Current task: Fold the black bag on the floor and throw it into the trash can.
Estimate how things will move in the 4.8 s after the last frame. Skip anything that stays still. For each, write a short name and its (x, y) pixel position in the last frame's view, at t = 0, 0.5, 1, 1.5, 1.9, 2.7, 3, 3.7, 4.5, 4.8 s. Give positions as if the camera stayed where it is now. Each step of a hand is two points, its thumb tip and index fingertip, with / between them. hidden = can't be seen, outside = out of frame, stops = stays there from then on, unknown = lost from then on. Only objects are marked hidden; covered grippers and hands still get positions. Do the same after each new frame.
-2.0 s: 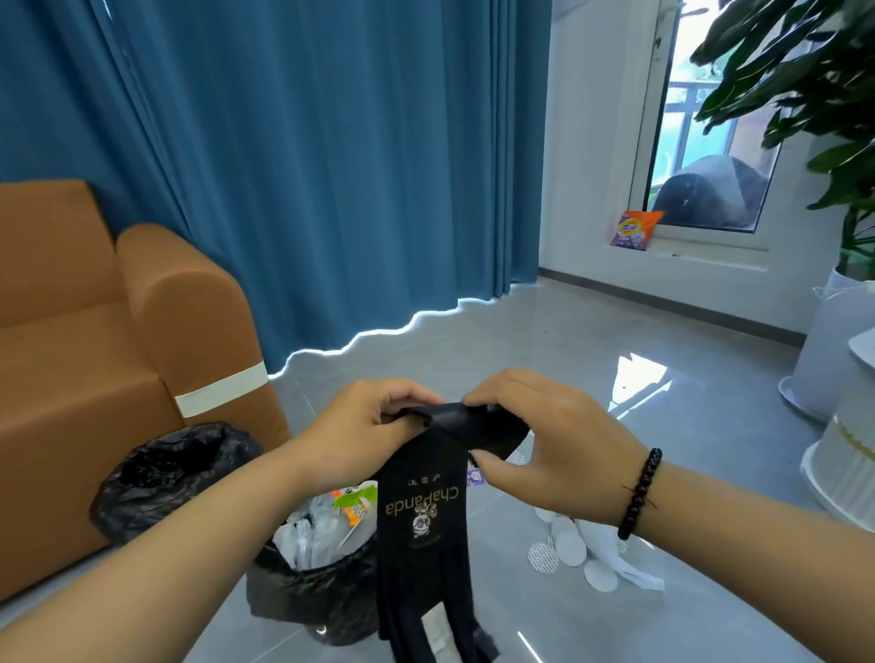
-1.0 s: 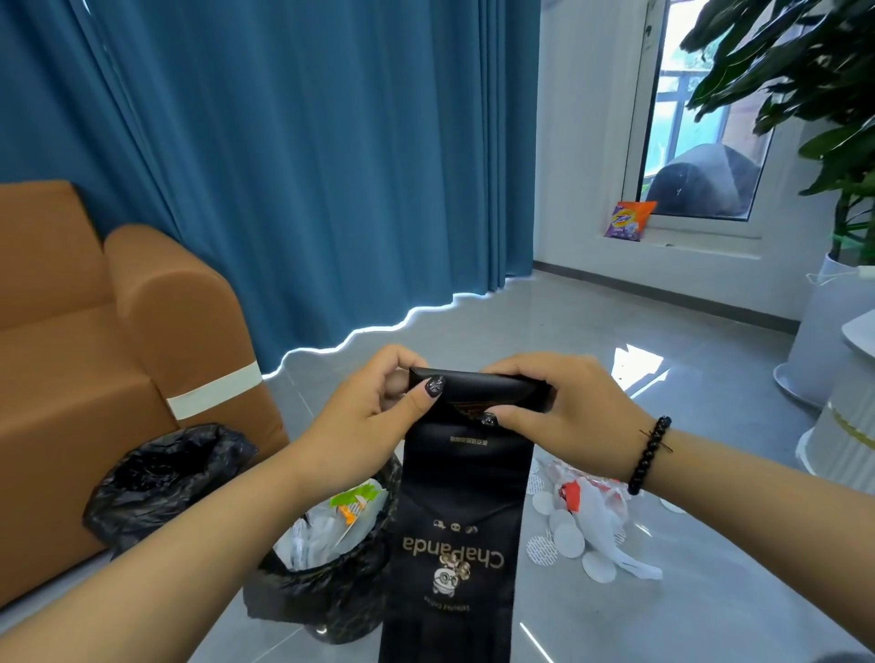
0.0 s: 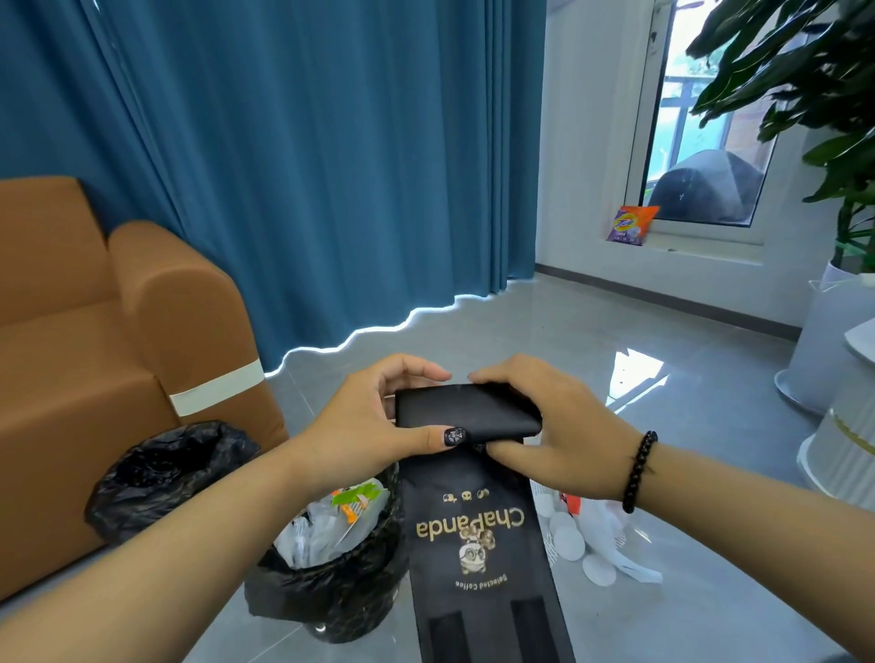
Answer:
black ChaPanda coffee bag: (479, 526) (448, 516) (478, 522) (449, 514) (446, 508) (453, 484) (450, 477) (454, 451) (455, 443) (460, 406)
left hand: (460, 446)/(446, 382) (438, 430)/(434, 385) (446, 383)/(453, 403) (433, 417)/(426, 380) (435, 398)/(431, 381) (439, 440)/(433, 375) (444, 439)/(432, 367) (443, 369)/(472, 396) (438, 464)/(441, 396) (436, 417)/(444, 396)
right hand: (487, 435)/(470, 381) (487, 423)/(480, 365) (500, 405)/(485, 372) (491, 435)/(469, 373) (488, 421)/(481, 369) (522, 407)/(494, 392) (489, 437)/(480, 390) (497, 404)/(488, 375) (489, 435)/(482, 410) (491, 409)/(490, 375)

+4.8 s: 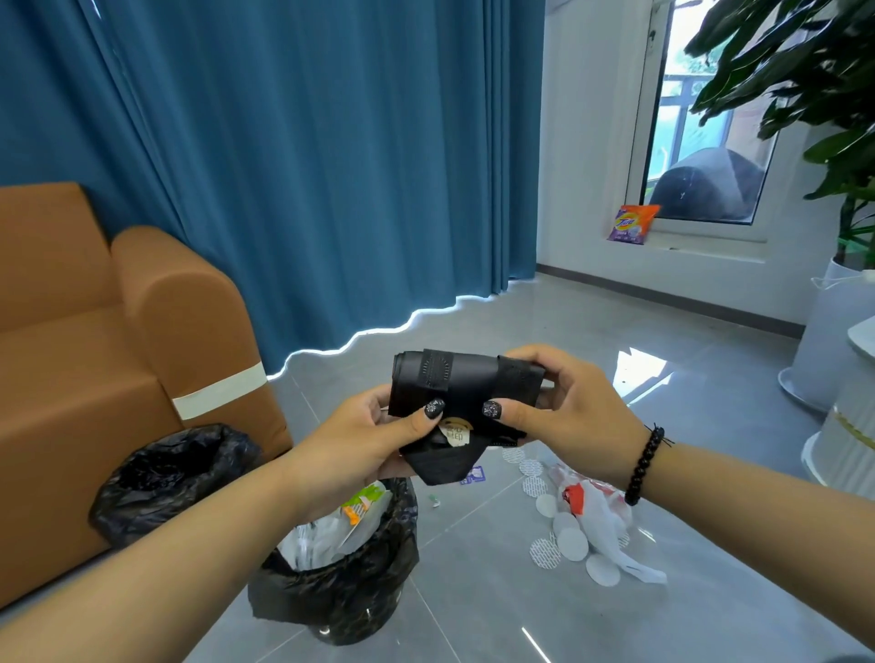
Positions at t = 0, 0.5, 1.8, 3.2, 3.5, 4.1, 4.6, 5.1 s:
black ChaPanda coffee bag: (461, 407) (447, 427) (434, 465) (309, 520) (301, 512) (292, 509) (292, 509) hidden
left hand: (436, 419)/(445, 397) (441, 406)/(451, 406) (327, 518)/(311, 484) (273, 572)/(266, 531) (278, 568)/(263, 533) (331, 538)/(339, 518) (464, 512)/(477, 500) (560, 556)/(564, 542)
right hand: (491, 410)/(490, 376) (481, 421)/(466, 391) (464, 463)/(463, 438) (318, 510)/(326, 507) (309, 494)/(323, 472) (381, 471)/(376, 471) (544, 480)/(541, 488) (599, 581)/(592, 553)

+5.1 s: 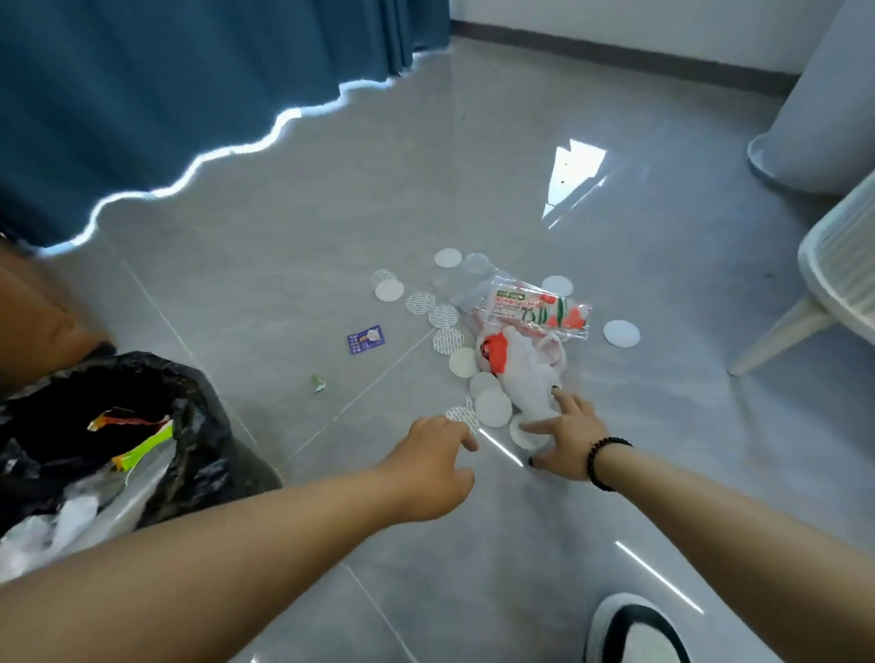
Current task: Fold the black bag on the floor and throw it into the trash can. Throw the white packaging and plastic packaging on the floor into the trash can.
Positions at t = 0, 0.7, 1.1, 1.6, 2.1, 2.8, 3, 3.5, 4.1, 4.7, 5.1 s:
white plastic bag with red print: (522, 372) (543, 516) (494, 488) (534, 476) (546, 481) (534, 500) (521, 488) (539, 471) (535, 488) (511, 473) (504, 467)
left hand: (470, 461)/(476, 435) (512, 466)/(503, 472) (495, 506)/(486, 460) (502, 498)/(517, 458) (572, 521)/(547, 437) (513, 483)/(513, 490) (521, 474)/(523, 476) (559, 488)/(520, 429) (513, 476)/(529, 464) (496, 465)/(478, 434) (485, 458)/(467, 453)
right hand: (525, 460)/(518, 422) (534, 572)/(523, 575) (544, 489)/(552, 488) (565, 479)/(560, 458) (576, 479)/(556, 445) (575, 486)/(553, 457) (551, 506)/(543, 476) (552, 475)/(543, 457) (590, 465)/(556, 463) (514, 546)/(521, 465) (559, 513)/(520, 487)

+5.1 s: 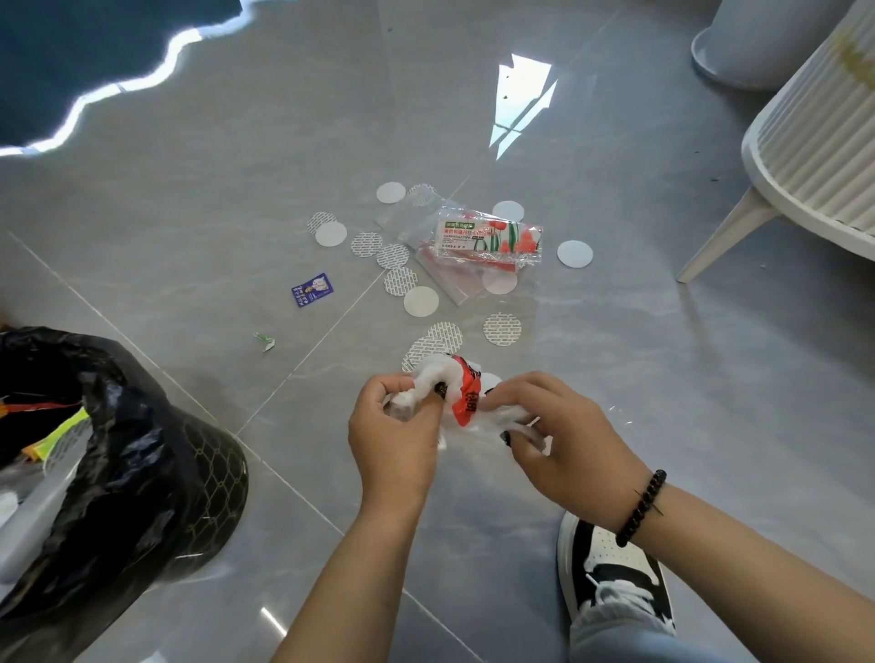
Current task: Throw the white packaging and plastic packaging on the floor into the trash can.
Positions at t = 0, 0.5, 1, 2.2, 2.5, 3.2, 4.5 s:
white plastic bag with red print: (461, 396) (514, 409) (459, 397) (388, 391) (251, 411) outside (72, 419)
left hand: (440, 390)/(421, 387) (494, 428)/(491, 421) (440, 386)/(432, 394) (398, 356)/(417, 377) (230, 396)/(272, 387) outside (313, 367)/(320, 319)
right hand: (518, 431)/(476, 412) (536, 349)/(528, 332) (496, 426)/(496, 413) (407, 396)/(413, 367) (275, 424)/(253, 389) (100, 446)/(47, 445) (434, 293)/(423, 274)

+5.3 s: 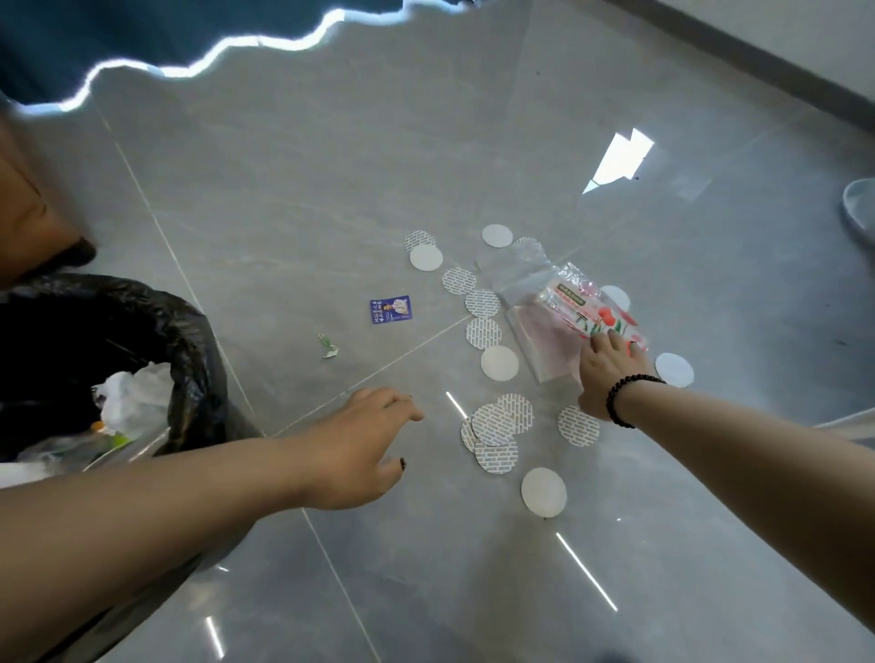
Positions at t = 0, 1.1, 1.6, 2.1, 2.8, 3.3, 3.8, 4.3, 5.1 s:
clear plastic packaging with red and green print: (581, 312) (372, 602) hidden hidden hidden hidden hidden hidden hidden

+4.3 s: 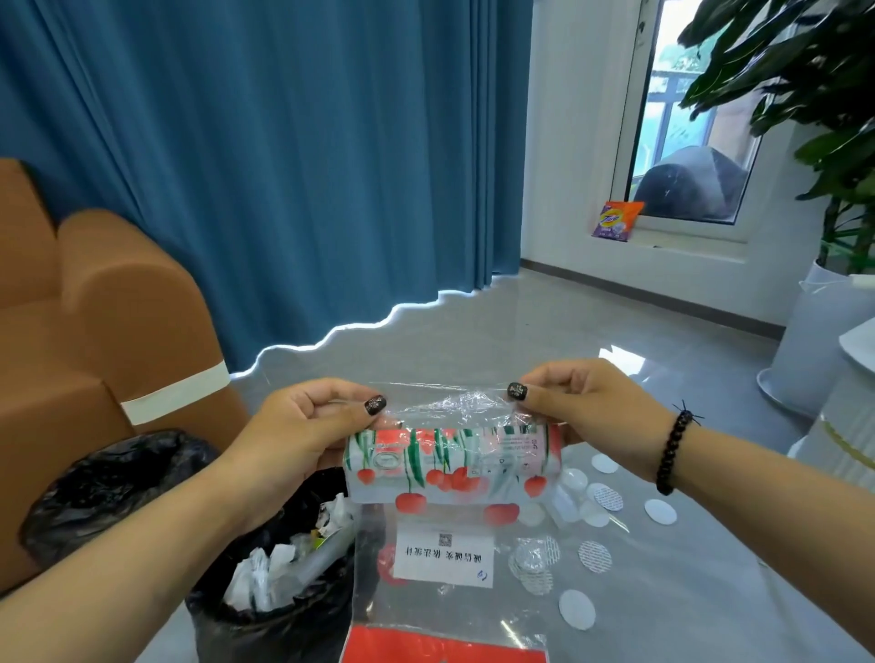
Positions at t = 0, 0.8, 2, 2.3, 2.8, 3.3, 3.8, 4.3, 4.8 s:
clear plastic packaging with red and green print: (451, 519) (453, 531) (461, 513) (476, 520) (458, 520) (442, 512) (451, 512) (455, 500) (451, 463)
left hand: (376, 415)/(384, 407) (360, 414)/(389, 420) (385, 421)/(382, 400) (391, 426)/(388, 386) (377, 419)/(389, 407) (381, 425)/(377, 390) (402, 432)/(381, 418) (385, 410)/(395, 413) (405, 437)/(414, 423)
right hand: (511, 397)/(507, 409) (525, 418)/(505, 415) (515, 415)/(506, 402) (523, 403)/(511, 385) (522, 402)/(510, 379) (512, 412)/(501, 396) (510, 410)/(504, 404) (509, 415)/(499, 401) (512, 412)/(496, 383)

